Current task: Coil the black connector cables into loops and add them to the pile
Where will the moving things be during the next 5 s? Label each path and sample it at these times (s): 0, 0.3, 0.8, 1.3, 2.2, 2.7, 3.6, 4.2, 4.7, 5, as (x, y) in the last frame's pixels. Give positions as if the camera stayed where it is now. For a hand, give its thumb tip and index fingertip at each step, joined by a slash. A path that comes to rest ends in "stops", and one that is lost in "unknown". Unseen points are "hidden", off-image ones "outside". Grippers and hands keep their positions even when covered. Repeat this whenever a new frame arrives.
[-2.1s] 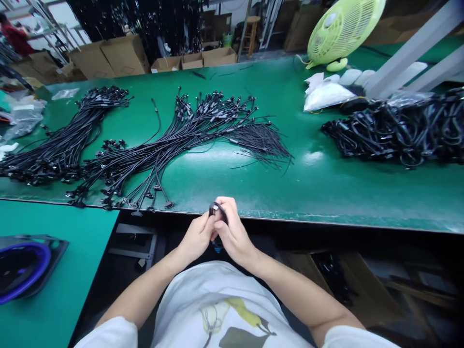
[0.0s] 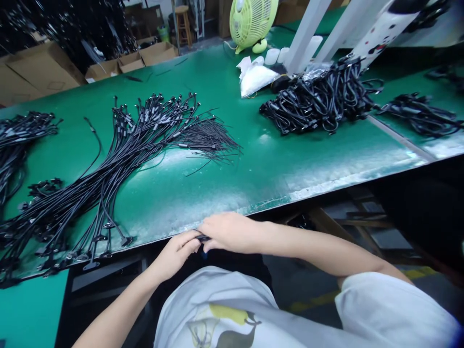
black connector cable: (202, 239) (184, 216) (182, 209) (184, 209) (166, 220) (154, 227) (177, 227) (186, 205) (192, 205) (203, 207)
black twist tie: hidden hidden (231, 154) (172, 217) hidden hidden hidden hidden hidden hidden
left hand: (200, 239)/(202, 250) (184, 223)/(187, 233) (179, 215)/(190, 219) (180, 218)/(190, 208) (181, 239)/(174, 209) (132, 222)/(157, 225) (172, 237)/(179, 220) (177, 216)/(171, 193) (181, 200)/(196, 187) (196, 200)/(206, 181)
right hand: (204, 241)/(207, 231) (229, 155)/(228, 152) (232, 155)/(232, 156) (187, 220)/(188, 223) (184, 234)/(189, 234) (162, 223)/(171, 229) (170, 231)/(179, 239) (194, 213)/(204, 211) (191, 207)/(188, 201) (193, 204)/(190, 199)

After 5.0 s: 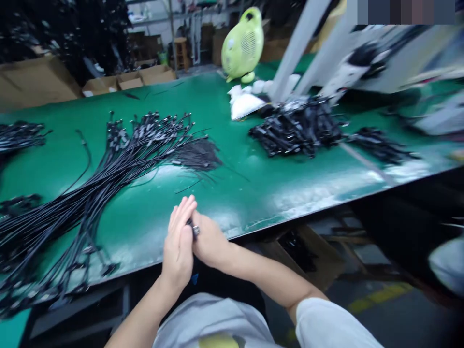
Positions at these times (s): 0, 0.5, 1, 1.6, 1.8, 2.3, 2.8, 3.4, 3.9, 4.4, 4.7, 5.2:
black connector cable: hidden hidden hidden hidden hidden (12, 220) (35, 202) (94, 268) (92, 256) (135, 276) (140, 263) (146, 264)
left hand: (187, 224)/(197, 203) (172, 224)/(166, 206) (123, 244)/(116, 225) (101, 257)/(103, 247) (103, 261)/(112, 260) (4, 286)/(20, 274) outside (21, 319)/(43, 316) (29, 301)/(45, 292) (135, 289)/(149, 284) (126, 283)/(152, 278) (136, 281)/(154, 294)
right hand: (184, 226)/(181, 220) (284, 120)/(300, 112) (264, 134)/(275, 111) (112, 204)/(103, 203) (101, 198)/(90, 197) (19, 169)/(35, 163) (136, 146)/(150, 142) (154, 225)/(161, 221) (194, 191)/(193, 192) (147, 301)/(162, 290) (146, 244)/(151, 249) (155, 242)/(160, 255)

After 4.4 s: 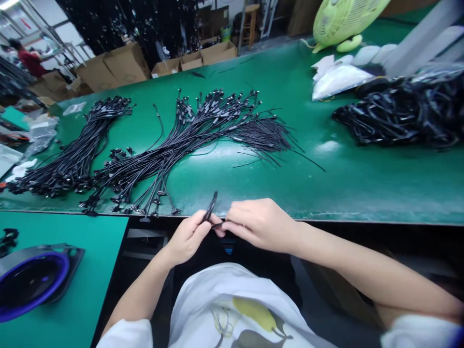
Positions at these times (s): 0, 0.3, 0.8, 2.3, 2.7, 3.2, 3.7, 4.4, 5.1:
black connector cable: (212, 213) (215, 206) (218, 209) (224, 218) (235, 230) (246, 211) (242, 189) (234, 192) (231, 211)
left hand: (213, 221)/(220, 224) (208, 214)/(221, 221) (213, 216)/(221, 233) (225, 228)/(227, 236) (232, 234)/(232, 246) (242, 219)/(237, 231) (230, 200)/(231, 213) (233, 196)/(242, 195) (230, 216)/(236, 220)
right hand: (225, 230)/(231, 230) (222, 193)/(220, 201) (229, 194)/(227, 207) (232, 217)/(231, 210) (235, 236)/(243, 237) (243, 223)/(246, 225) (288, 142)/(289, 140) (242, 204)/(240, 207) (235, 217)/(241, 216)

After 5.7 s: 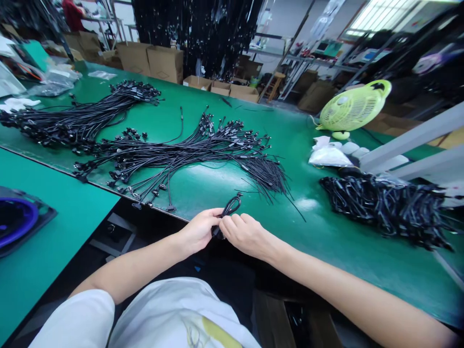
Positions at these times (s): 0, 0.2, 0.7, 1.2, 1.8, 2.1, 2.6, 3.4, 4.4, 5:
black connector cable: (226, 213) (225, 203) (213, 224) (226, 211) (224, 225) (235, 213) (232, 208) (324, 193) stops
black connector cable: hidden hidden hidden hidden hidden hidden hidden hidden (231, 100) (218, 112)
left hand: (228, 223)/(237, 214) (221, 205)/(231, 204) (221, 203)/(232, 221) (230, 217)/(238, 213) (238, 219)/(238, 208) (243, 212)/(244, 203) (253, 209)/(244, 197) (194, 185)/(196, 178) (173, 151)/(171, 143) (156, 109)/(151, 114)
right hand: (227, 223)/(230, 228) (230, 211)/(229, 219) (230, 227)/(227, 230) (237, 222)/(233, 230) (237, 224)/(233, 232) (240, 223)/(236, 229) (247, 218)/(251, 215) (267, 167)/(262, 167) (303, 60)/(302, 58) (285, 124)/(279, 125)

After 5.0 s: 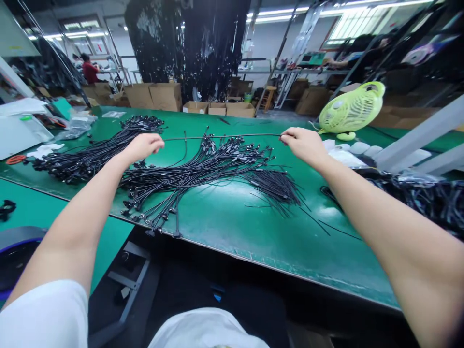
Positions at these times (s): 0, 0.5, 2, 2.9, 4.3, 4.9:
black connector cable: (218, 136) (235, 125) (250, 221) (258, 260) (254, 268) (256, 252)
left hand: (162, 142)/(158, 146) (182, 143)/(183, 148) (247, 226)/(245, 239) (262, 264)/(256, 279) (258, 267)/(250, 279) (251, 252)/(246, 265)
right hand: (283, 139)/(278, 140) (292, 153)/(294, 154) (259, 218)/(254, 218) (274, 237)/(256, 237) (258, 269)/(261, 277) (299, 242)/(287, 236)

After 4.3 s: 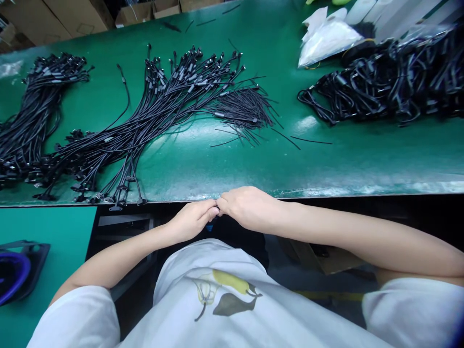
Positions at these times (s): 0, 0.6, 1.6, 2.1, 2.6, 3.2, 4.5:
black connector cable: (218, 210) (218, 195) (215, 194) (221, 197) hidden hidden (209, 206)
black twist tie: (312, 141) (312, 141) (294, 191) (212, 198) hidden hidden hidden
left hand: (218, 209)/(214, 221) (211, 197)/(210, 209) (217, 198)/(217, 208) (219, 202)/(226, 196) (214, 210)/(222, 214) (212, 221)/(214, 225) (203, 219)/(221, 216)
right hand: (222, 209)/(227, 213) (258, 171)/(249, 168) (317, 203)/(298, 192) (221, 202)/(220, 207) (215, 217)/(213, 216) (214, 219)/(220, 221) (213, 194)/(214, 205)

